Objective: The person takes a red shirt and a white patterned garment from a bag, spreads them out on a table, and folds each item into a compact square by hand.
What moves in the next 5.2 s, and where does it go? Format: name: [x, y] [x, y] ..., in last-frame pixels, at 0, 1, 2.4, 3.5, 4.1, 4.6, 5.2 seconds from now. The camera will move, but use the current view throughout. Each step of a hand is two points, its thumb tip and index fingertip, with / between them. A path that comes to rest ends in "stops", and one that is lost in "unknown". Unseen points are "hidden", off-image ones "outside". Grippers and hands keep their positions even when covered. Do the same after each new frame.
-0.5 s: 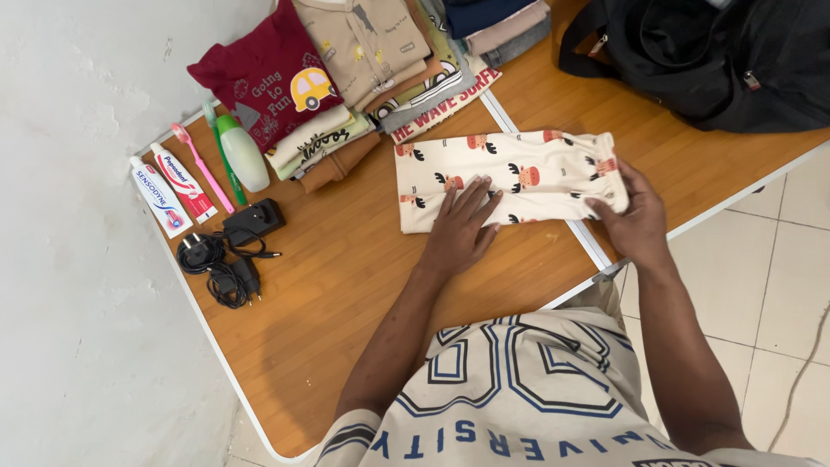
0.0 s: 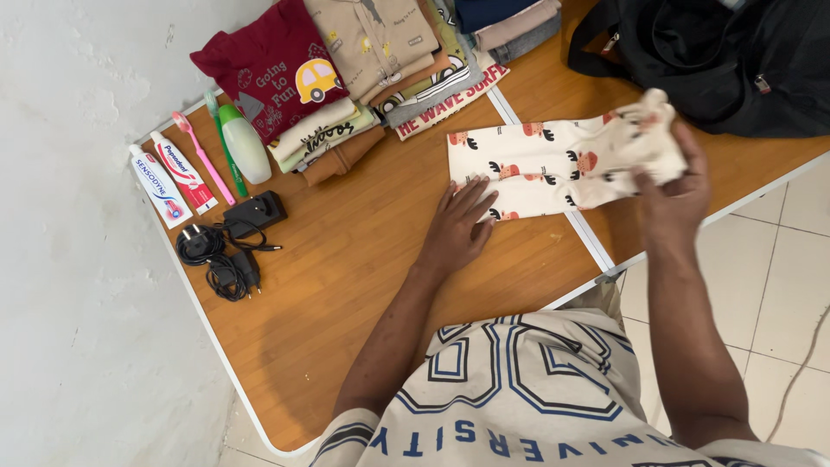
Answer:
white moose-print garment: [560, 163] [506, 168] [504, 170] [499, 181] [508, 181] [519, 180] [525, 169]
left hand: [490, 221]/[494, 194] [463, 198]/[451, 167] [492, 212]/[482, 179] [480, 205]/[461, 186] [483, 205]/[461, 192] [495, 195]/[480, 173] [492, 177]/[474, 154]
right hand: [634, 166]/[674, 127] [471, 217]/[458, 179] [500, 217]/[495, 161] [527, 193]/[528, 155] [548, 178]/[545, 155] [553, 175]/[564, 143] [563, 160]/[574, 131]

